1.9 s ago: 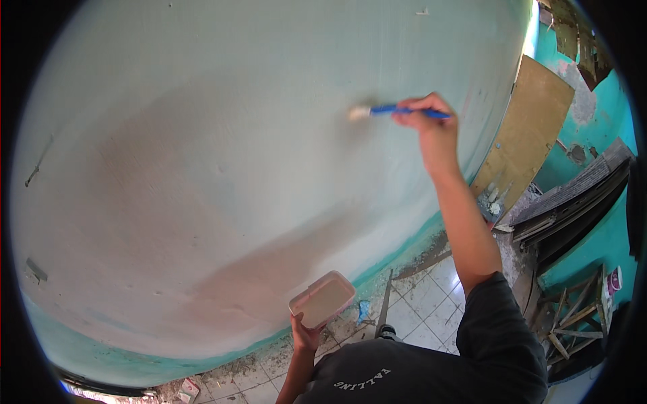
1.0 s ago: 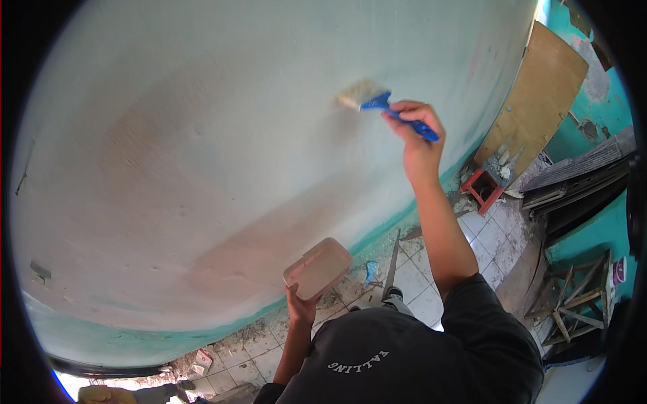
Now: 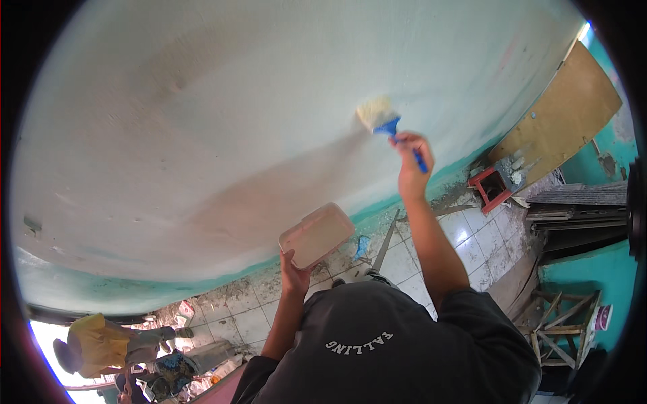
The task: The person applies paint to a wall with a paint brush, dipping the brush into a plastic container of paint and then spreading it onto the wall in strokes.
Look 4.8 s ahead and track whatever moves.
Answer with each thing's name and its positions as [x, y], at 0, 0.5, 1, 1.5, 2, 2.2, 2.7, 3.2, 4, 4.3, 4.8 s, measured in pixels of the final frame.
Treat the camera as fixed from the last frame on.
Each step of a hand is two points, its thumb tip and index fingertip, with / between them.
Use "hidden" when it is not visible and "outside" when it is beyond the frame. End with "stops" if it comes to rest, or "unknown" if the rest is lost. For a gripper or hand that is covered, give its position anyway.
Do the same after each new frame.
paint brush with blue handle: [388, 127] [421, 209] [450, 195] [353, 227] [328, 238] [324, 239] [325, 239] [335, 227] [356, 204] [363, 199] [381, 197]
pink rectangular plastic paint container: [315, 235] [346, 226] [374, 216] [341, 224] [331, 236] [332, 238] [327, 240] [314, 230] [322, 210] [333, 211] [345, 208]
left hand: [291, 250]/[298, 235] [323, 242]/[326, 226] [343, 228]/[351, 212] [318, 231]/[327, 212] [305, 238]/[320, 217] [303, 240]/[320, 219] [298, 240]/[311, 220] [287, 235]/[295, 218] [291, 220]/[311, 205] [302, 220]/[320, 207] [319, 221]/[324, 203]
right hand: [399, 145]/[401, 148] [431, 209]/[432, 207] [464, 208]/[470, 207] [364, 232]/[367, 224] [337, 240]/[340, 234] [334, 241]/[337, 236] [339, 240]/[342, 235] [352, 229]/[358, 228] [368, 201]/[372, 205] [375, 196]/[378, 197] [405, 186]/[401, 189]

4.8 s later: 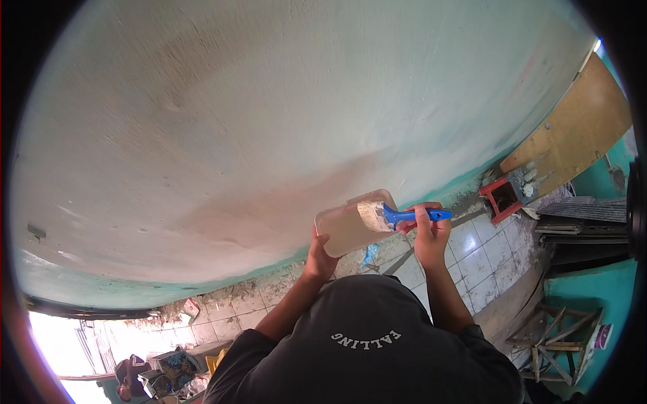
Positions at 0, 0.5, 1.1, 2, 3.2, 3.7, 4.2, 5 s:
paint brush with blue handle: [392, 216] [432, 170] hidden [381, 24] [369, 148] outside [361, 182] [389, 127]
pink rectangular plastic paint container: [355, 223] [359, 229] [352, 226] [358, 219] [340, 230] [324, 245] [308, 254] [302, 253]
left hand: [327, 236]/[334, 216] [331, 241]/[336, 224] [327, 243]/[333, 223] [333, 232]/[342, 215] [317, 246]/[324, 226] [301, 262]/[310, 243] [283, 268]/[294, 250] [278, 269]/[289, 251]
right hand: [418, 207]/[414, 208] [463, 172]/[462, 174] unknown

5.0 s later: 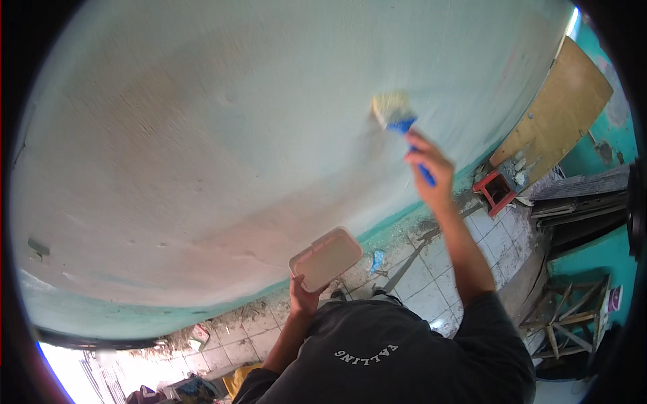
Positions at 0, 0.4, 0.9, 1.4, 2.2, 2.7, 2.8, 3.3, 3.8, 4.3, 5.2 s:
paint brush with blue handle: [403, 127] [381, 194] [402, 136] [385, 176] [388, 178] [400, 149] [390, 182] [425, 91] [389, 180] hidden [479, 3]
pink rectangular plastic paint container: [325, 259] [345, 258] [353, 260] [348, 256] [321, 258] [311, 261] [313, 261] [311, 267] [307, 267] [307, 263] [328, 258]
left hand: [303, 276]/[310, 258] [324, 278]/[328, 262] [337, 282]/[336, 264] [330, 275]/[332, 260] [297, 273]/[303, 255] [285, 275]/[293, 257] [287, 275]/[294, 257] [287, 281]/[291, 264] [284, 281]/[287, 265] [284, 278]/[288, 260] [304, 274]/[307, 256]
right hand: [414, 159]/[409, 157] [391, 204]/[388, 203] [414, 164]/[411, 164] [400, 191]/[392, 189] [401, 172]/[402, 179] [416, 163]/[418, 168] [403, 189]/[405, 194] [446, 104]/[449, 117] [404, 176]/[407, 183] unknown

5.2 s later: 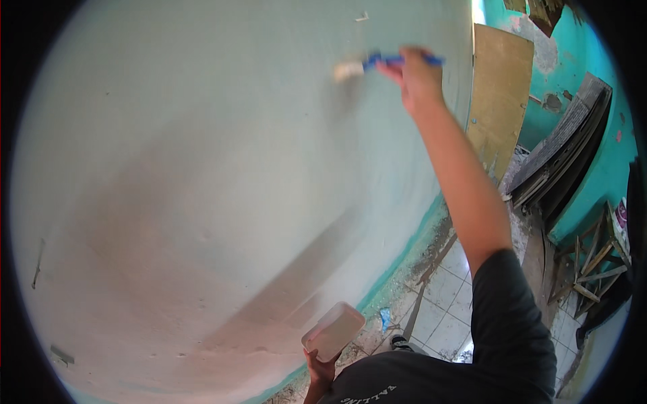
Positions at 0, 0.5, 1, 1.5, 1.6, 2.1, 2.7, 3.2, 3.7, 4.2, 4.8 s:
paint brush with blue handle: [377, 62] [385, 232] [389, 115] [396, 220] [398, 223] [397, 136] [392, 174] [389, 245] [390, 184] [376, 231] [375, 266]
pink rectangular plastic paint container: [333, 331] [348, 318] [348, 313] [355, 308] [356, 308] [358, 307] [357, 314] [352, 319] [352, 319] [327, 331] [312, 340]
left hand: [315, 351]/[314, 336] [332, 339]/[328, 325] [335, 333]/[332, 319] [341, 329]/[339, 316] [344, 329]/[340, 316] [347, 330]/[342, 317] [346, 335]/[342, 322] [342, 342]/[337, 329] [338, 341]/[337, 327] [310, 350]/[310, 335] [288, 356]/[293, 340]
right hand: [399, 53]/[401, 55] [398, 224]/[400, 224] [411, 114]/[412, 115] [406, 212]/[408, 212] [404, 216]/[406, 215] [417, 140]/[418, 141] [408, 171]/[410, 169] [394, 236]/[396, 236] [407, 187]/[407, 187] [387, 224]/[389, 225] [381, 257]/[383, 257]

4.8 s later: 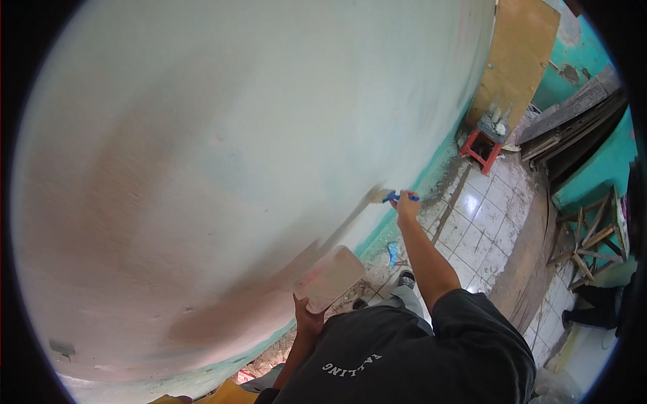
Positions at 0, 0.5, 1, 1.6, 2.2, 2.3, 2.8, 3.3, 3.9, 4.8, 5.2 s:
paint brush with blue handle: [391, 196] [389, 188] [395, 142] [387, 161] [386, 202] [390, 185] [395, 187] [409, 139] [411, 126] [412, 146] [410, 138]
pink rectangular plastic paint container: [329, 279] [322, 278] [324, 280] [319, 281] [319, 281] [324, 278] [347, 259] [365, 250] [375, 241] stops
left hand: [304, 299]/[307, 280] [301, 299]/[299, 280] [302, 300]/[299, 281] [297, 301]/[295, 282] [297, 299]/[303, 280] [300, 298]/[304, 280] [327, 279]/[328, 261] [353, 270]/[350, 253] [364, 261]/[359, 246] [366, 253]/[363, 237] [367, 256]/[362, 242]
right hand: [399, 186]/[400, 187] [404, 186]/[404, 185] [416, 147]/[416, 145] [399, 155]/[400, 157] [393, 192]/[393, 193] [397, 178]/[396, 179] [406, 186]/[407, 182] [426, 145]/[422, 144] [428, 132]/[427, 132] [423, 148]/[424, 148] [421, 138]/[421, 139]

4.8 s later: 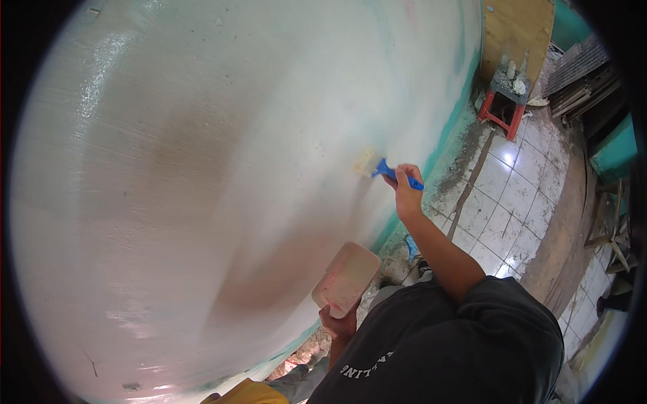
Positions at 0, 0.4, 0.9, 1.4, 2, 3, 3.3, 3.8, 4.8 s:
paint brush with blue handle: [383, 170] [375, 163] [395, 188] [384, 155] [373, 134] [334, 135] [357, 177] [318, 174] [341, 238]
pink rectangular plastic paint container: [346, 279] [346, 283] [350, 280] [350, 281] [351, 285] [335, 288] [327, 307] [314, 314] [315, 315]
left hand: [327, 304]/[333, 282] [327, 308]/[333, 286] [329, 306]/[335, 283] [330, 308]/[336, 284] [331, 310]/[337, 288] [318, 316]/[324, 291] [312, 330]/[319, 306] [300, 337]/[306, 315] [299, 335]/[306, 314]
right hand: [398, 169]/[400, 168] [389, 160]/[391, 160] [399, 182]/[400, 182] [400, 158]/[402, 155] [395, 137]/[398, 132] [358, 132]/[359, 128] [369, 163]/[372, 162] [345, 176]/[347, 176] [351, 231]/[352, 227]

